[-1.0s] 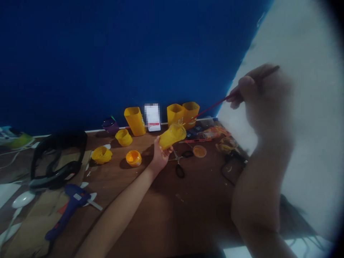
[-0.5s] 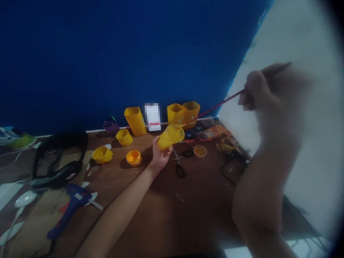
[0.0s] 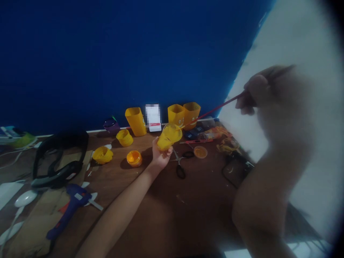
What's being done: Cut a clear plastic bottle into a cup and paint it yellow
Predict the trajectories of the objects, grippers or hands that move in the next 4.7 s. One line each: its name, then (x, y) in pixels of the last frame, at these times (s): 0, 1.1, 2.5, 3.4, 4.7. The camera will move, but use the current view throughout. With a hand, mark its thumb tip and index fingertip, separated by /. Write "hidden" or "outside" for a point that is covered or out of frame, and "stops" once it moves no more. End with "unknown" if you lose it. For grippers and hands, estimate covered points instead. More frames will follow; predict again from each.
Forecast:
yellow painted plastic cup: (169, 137) (169, 137) (175, 141) (174, 140) (172, 138)
long red paintbrush: (236, 97) (236, 97) (247, 93) (244, 93) (233, 97)
right hand: (256, 77)/(246, 91) (253, 78)/(244, 90) (269, 66)/(251, 93) (267, 66)/(253, 91) (266, 75)/(258, 65)

